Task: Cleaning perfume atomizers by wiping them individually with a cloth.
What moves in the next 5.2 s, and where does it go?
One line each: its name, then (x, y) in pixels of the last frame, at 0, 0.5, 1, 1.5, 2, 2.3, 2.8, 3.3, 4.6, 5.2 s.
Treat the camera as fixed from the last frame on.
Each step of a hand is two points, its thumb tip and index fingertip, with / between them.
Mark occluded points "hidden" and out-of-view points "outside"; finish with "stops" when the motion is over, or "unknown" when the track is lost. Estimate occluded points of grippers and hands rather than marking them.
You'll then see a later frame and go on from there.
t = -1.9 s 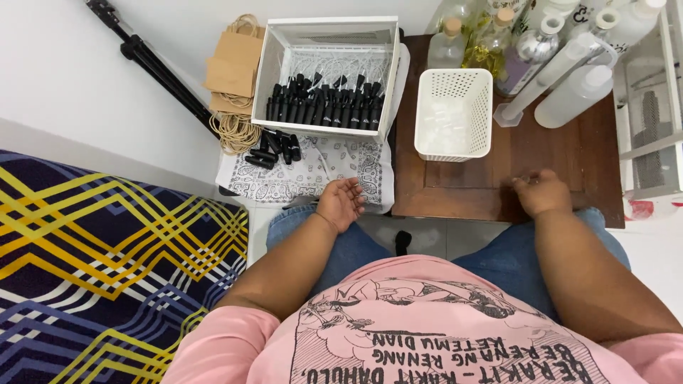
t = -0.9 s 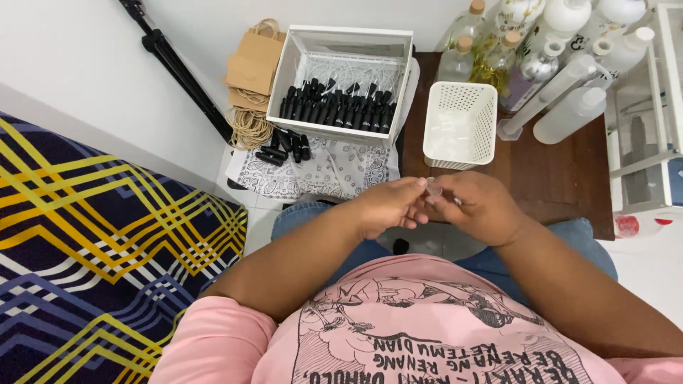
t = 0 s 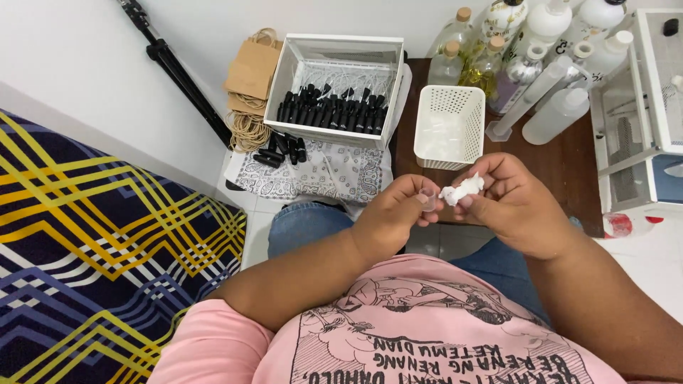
crumpled white wiping cloth: (462, 191) (462, 202) (449, 206) (439, 209) (444, 206) (440, 213) (443, 210) (445, 205) stops
small clear plastic cap: (429, 199) (433, 208) (431, 209) (431, 209) (432, 208) (433, 213) (433, 211) (435, 203) (443, 204) (441, 206)
left hand: (427, 197)/(437, 195) (441, 219)/(444, 203) (444, 220)/(440, 200) (446, 219)/(441, 210) (444, 220)/(441, 204) (445, 224)/(442, 209) (444, 225)/(441, 208) (431, 206)/(439, 194) (437, 212)/(443, 205) (436, 214)/(442, 198)
right hand: (467, 200)/(471, 180) (464, 213)/(459, 201) (451, 213)/(445, 197) (453, 212)/(445, 205) (453, 218)/(448, 204) (456, 218)/(444, 214) (453, 216)/(448, 204) (457, 211)/(451, 199) (456, 208)/(454, 211) (459, 210)/(451, 203)

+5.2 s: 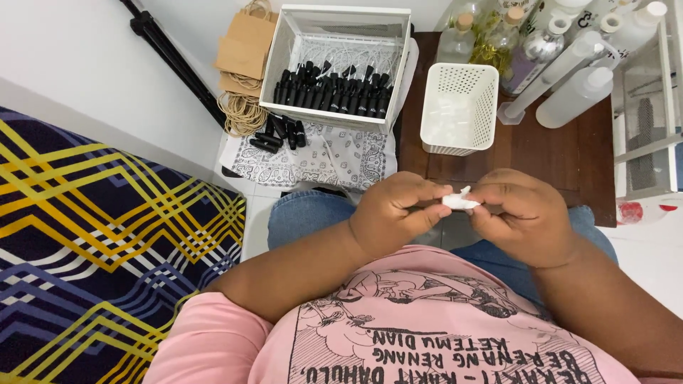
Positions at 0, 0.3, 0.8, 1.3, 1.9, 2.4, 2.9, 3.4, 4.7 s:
crumpled white wiping cloth: (460, 201) (456, 195) (457, 199) (453, 194) (455, 198) (453, 200) (461, 206) (451, 200) (473, 179)
small clear plastic cap: (450, 201) (445, 195) (446, 199) (445, 193) (447, 199) (447, 199) (454, 205) (444, 199) (441, 183)
left hand: (445, 209)/(451, 192) (440, 201)/(449, 188) (443, 208)/(446, 197) (434, 198)/(439, 171) (440, 210)/(445, 192) (442, 203)/(446, 189) (449, 208)/(454, 205) (445, 208)/(448, 188) (441, 193)/(440, 172)
right hand: (469, 205)/(462, 197) (465, 215)/(460, 193) (470, 207)/(467, 190) (467, 206)/(464, 191) (472, 201)/(466, 190) (465, 208)/(466, 199) (464, 209)/(463, 205) (461, 206)/(460, 199) (483, 182)/(480, 181)

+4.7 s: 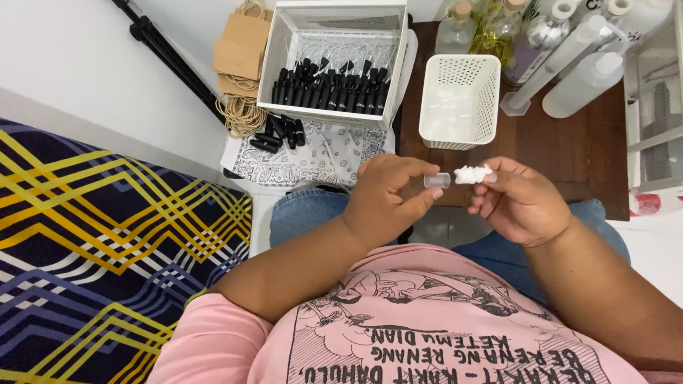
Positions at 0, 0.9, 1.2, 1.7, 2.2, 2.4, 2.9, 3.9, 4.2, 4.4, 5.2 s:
crumpled white wiping cloth: (473, 174) (481, 224) (496, 230) (503, 192) (492, 197) (492, 199) (496, 199) (494, 195) (492, 186) (491, 184) (500, 203)
black perfume atomizer bottle: (299, 132) (299, 132) (299, 132) (299, 132) (297, 131) (296, 130) (312, 139) (311, 132) (351, 120) (367, 122) (459, 178)
left hand: (437, 191)/(435, 169) (440, 122)/(424, 118) (371, 155)/(374, 159) (311, 154)/(300, 148) (321, 150)/(308, 138) (321, 148)/(305, 137) (321, 150)/(315, 152) (308, 132)/(321, 128) (340, 118)/(361, 109) (353, 123)/(371, 119) (455, 181)/(459, 162)
right hand: (483, 177)/(480, 176) (489, 222)/(486, 217) (501, 229)/(496, 221) (508, 191)/(505, 186) (496, 193)/(496, 189) (495, 193)/(492, 191) (493, 193)/(481, 186) (497, 204)/(490, 185) (494, 194)/(488, 181) (494, 191)/(491, 180) (499, 224)/(506, 201)

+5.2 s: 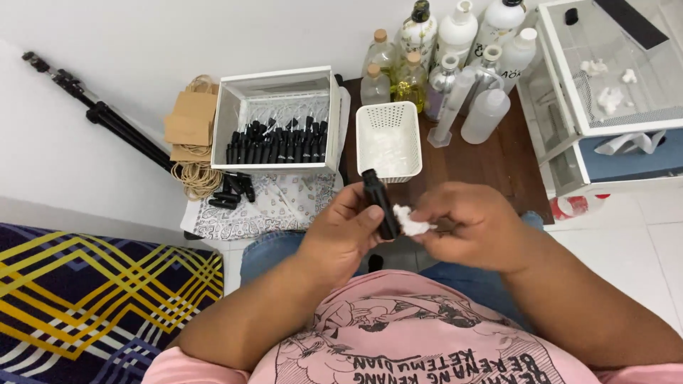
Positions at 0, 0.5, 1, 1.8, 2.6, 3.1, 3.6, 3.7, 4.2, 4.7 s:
crumpled white wiping cloth: (410, 222) (396, 237) (392, 243) (405, 216) (387, 259) (378, 258) (376, 243) (360, 265) (358, 222) (323, 245)
black perfume atomizer bottle: (379, 205) (386, 218) (387, 221) (390, 233) (384, 234) (370, 241) (370, 242) (363, 235) (351, 235) (328, 227)
left hand: (376, 208)/(378, 191) (386, 221)/(391, 211) (383, 220)/(392, 212) (386, 225)/(400, 218) (382, 231)/(390, 220) (361, 227)/(377, 221) (369, 235)/(377, 217) (362, 227)/(369, 210) (350, 234)/(358, 210) (324, 228)/(331, 207)
right hand: (413, 241)/(413, 219) (401, 247)/(395, 239) (402, 258)/(400, 249) (413, 228)/(409, 217) (396, 272)/(392, 262) (382, 266)/(382, 257) (382, 255)/(381, 242) (367, 277)/(365, 268) (365, 232)/(367, 223) (330, 251)/(330, 247)

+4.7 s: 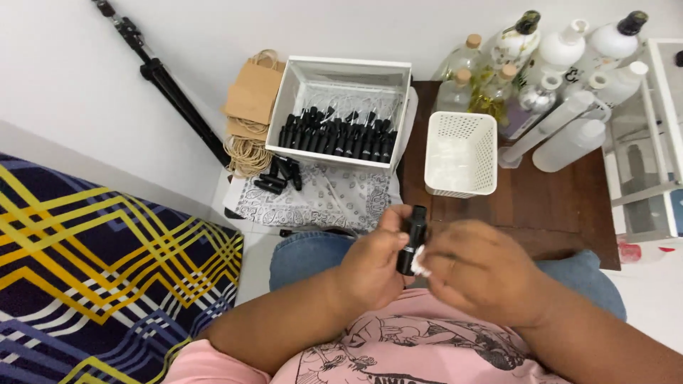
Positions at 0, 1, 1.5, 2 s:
crumpled white wiping cloth: (419, 262) (494, 248) (488, 256) (494, 262)
black perfume atomizer bottle: (412, 240) (365, 194) (274, 127) hidden
left hand: (406, 240)/(414, 219) (378, 197)/(366, 184) (279, 133)/(267, 126) (276, 142)/(275, 137)
right hand: (426, 270)/(428, 266) (494, 244)/(486, 241) (486, 251)/(480, 252) (494, 258)/(485, 258)

